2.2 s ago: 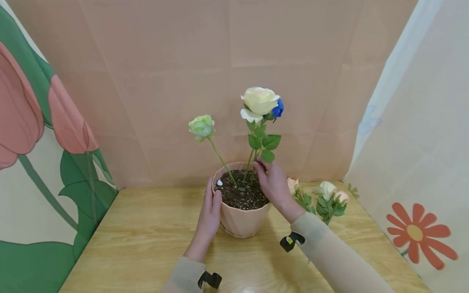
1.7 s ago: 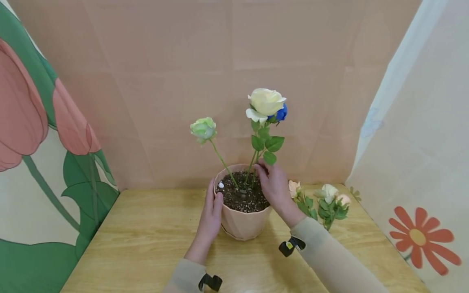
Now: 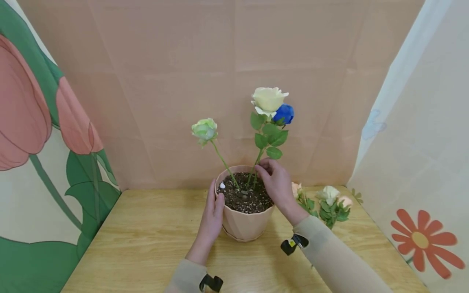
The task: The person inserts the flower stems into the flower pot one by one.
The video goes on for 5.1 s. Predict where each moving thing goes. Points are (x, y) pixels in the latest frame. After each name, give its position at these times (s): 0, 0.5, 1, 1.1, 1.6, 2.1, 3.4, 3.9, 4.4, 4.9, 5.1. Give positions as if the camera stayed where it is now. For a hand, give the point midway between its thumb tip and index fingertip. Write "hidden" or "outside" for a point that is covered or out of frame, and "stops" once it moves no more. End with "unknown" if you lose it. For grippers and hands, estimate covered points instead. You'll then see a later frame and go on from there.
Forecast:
cream white rose: (268, 103) (257, 103) (261, 103) (263, 103) (267, 103) (271, 102) stops
right hand: (265, 167) (263, 169) (263, 170) (262, 170) (263, 170) (268, 170) (331, 201) (331, 219) (327, 221) stops

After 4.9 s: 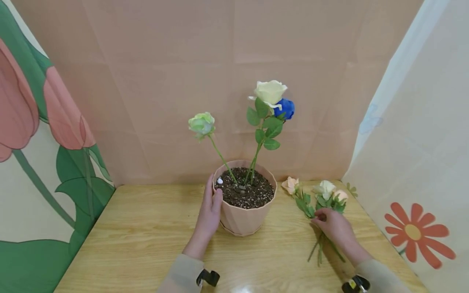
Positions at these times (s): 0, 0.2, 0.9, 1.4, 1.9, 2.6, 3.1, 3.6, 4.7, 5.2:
pale peach rose with dark stem: (341, 196) (341, 196) (340, 197) (338, 197) (346, 176) (343, 146) (342, 125) (319, 100) (262, 112) (260, 116)
right hand: (322, 218) (323, 218) (338, 221) (340, 223) (346, 209) (335, 189) (322, 174) (296, 156) (254, 157) (253, 161)

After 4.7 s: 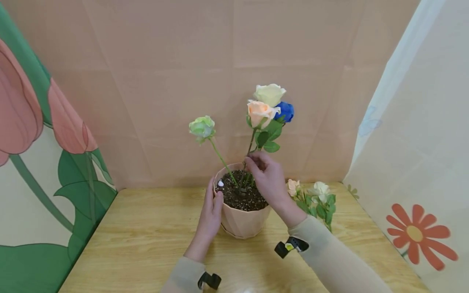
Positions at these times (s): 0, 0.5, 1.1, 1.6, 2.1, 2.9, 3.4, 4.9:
pale peach rose with dark stem: (261, 115) (259, 119) (251, 122) (239, 128) stops
right hand: (253, 159) (253, 164) (249, 166) (244, 170) (245, 170) (246, 170) (255, 174) (323, 196)

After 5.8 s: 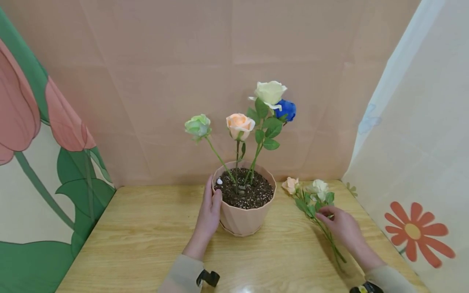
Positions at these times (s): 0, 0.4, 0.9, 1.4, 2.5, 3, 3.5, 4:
peach rose with leafy green stem: (291, 186) (291, 186) (291, 185) (292, 185) (290, 165) (306, 148) (322, 126) (322, 96)
right hand: (325, 213) (325, 216) (325, 220) (325, 222) (320, 212) (316, 204) (310, 187) (295, 168)

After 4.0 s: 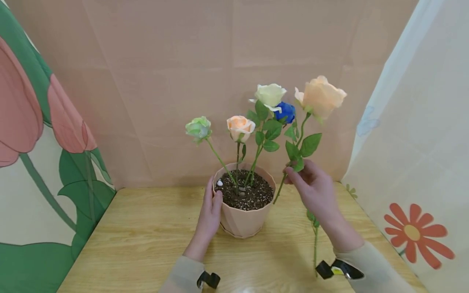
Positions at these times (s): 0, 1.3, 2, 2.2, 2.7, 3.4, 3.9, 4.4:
peach rose with leafy green stem: (321, 98) (264, 113) (259, 118) (260, 119) (258, 120) (261, 121) stops
right hand: (295, 169) (260, 171) (259, 176) (259, 176) (258, 179) (258, 179) (258, 177) (267, 175)

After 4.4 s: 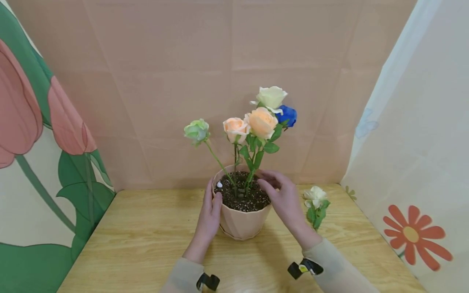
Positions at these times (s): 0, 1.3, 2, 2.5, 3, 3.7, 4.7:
right hand: (267, 177) (319, 198) (328, 211) (330, 222) (329, 228) (326, 229) (325, 232)

